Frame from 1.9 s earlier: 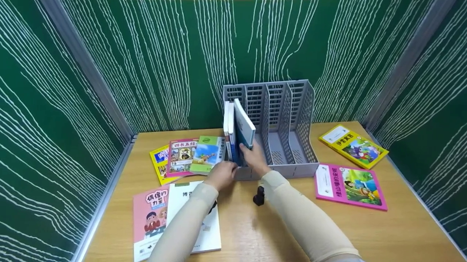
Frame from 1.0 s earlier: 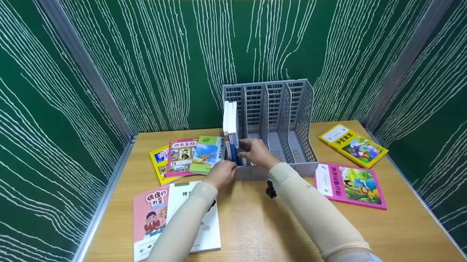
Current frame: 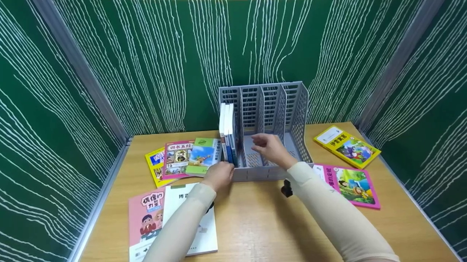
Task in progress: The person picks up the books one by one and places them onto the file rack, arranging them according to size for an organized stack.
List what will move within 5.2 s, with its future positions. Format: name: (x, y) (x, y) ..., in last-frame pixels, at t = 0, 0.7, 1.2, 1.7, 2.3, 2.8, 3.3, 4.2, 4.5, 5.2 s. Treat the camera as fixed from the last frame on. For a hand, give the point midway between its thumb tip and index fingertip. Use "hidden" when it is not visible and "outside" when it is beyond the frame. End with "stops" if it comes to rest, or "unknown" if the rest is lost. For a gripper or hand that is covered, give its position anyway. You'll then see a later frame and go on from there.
bright pink storybook: (347, 186) (347, 186) (347, 186) (347, 186) (340, 188) (338, 198) (342, 199) (333, 180) (328, 171) (308, 159)
left hand: (242, 169) (252, 170) (251, 170) (253, 170) (252, 170) (252, 170) (252, 170) (253, 170) (256, 167) (266, 152)
right hand: (260, 141) (302, 139) (333, 152) (331, 167) (332, 176) (334, 182) (340, 177) (340, 155) (337, 146) (318, 136)

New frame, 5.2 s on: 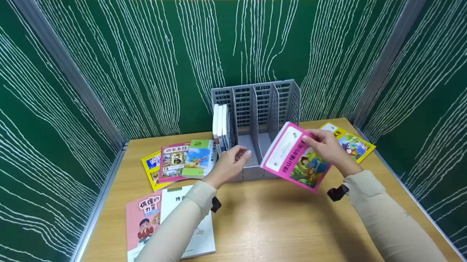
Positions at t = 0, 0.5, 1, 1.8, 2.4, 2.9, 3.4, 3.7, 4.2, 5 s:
bright pink storybook: (298, 156) (278, 158) (269, 158) (243, 132) (239, 130) (243, 131) (243, 130) (243, 129) (240, 128) (241, 132)
left hand: (260, 151) (269, 151) (263, 151) (238, 133) (242, 128) (250, 129) (251, 128) (252, 126) (251, 124) (253, 144)
right hand: (310, 133) (286, 136) (280, 136) (297, 132) (289, 159) stops

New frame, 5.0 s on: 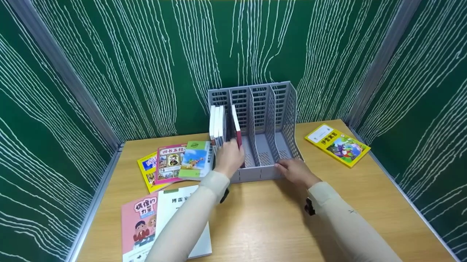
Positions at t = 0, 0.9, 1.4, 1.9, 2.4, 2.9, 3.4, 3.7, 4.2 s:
yellow Aesop's Fables book: (337, 145) (337, 145) (337, 145) (336, 147) (335, 148) (331, 157) (331, 166) stops
left hand: (249, 145) (248, 168) stops
right hand: (285, 163) (296, 153) (331, 149) unknown

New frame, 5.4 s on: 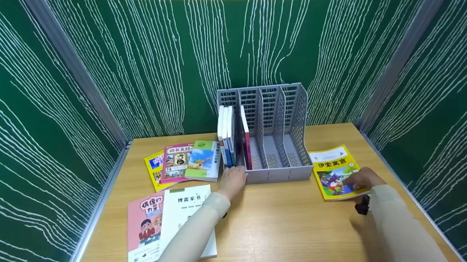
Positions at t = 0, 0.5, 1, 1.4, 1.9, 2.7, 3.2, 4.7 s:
yellow Aesop's Fables book: hidden (337, 168) (337, 156) (336, 147) (336, 134) (328, 125) (306, 135) (271, 178)
left hand: (255, 172) (255, 172) (255, 172) (255, 172) (255, 173) (257, 171) (265, 153) (270, 168)

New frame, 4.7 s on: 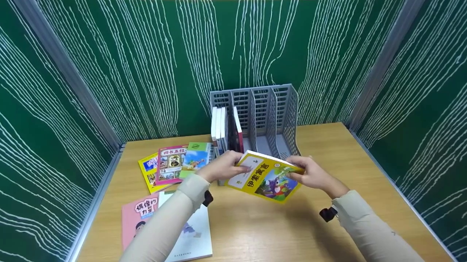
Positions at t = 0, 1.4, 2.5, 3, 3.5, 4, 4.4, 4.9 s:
yellow Aesop's Fables book: (264, 177) (240, 140) (245, 132) (250, 139) (248, 135) (246, 131) (244, 128) (241, 126)
left hand: (263, 167) (237, 129) (255, 130) (260, 138) (257, 130) (255, 126) (255, 123) (255, 128)

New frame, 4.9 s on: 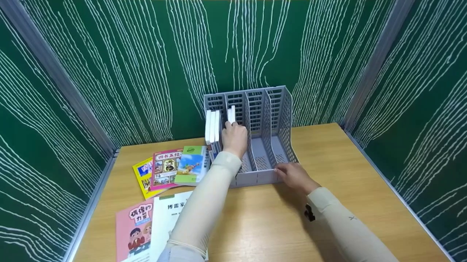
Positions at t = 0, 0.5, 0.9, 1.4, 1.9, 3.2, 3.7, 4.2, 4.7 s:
left hand: (250, 131) (251, 133) (241, 126) (214, 130) (194, 155) (191, 201) (191, 199) (187, 192) (185, 196)

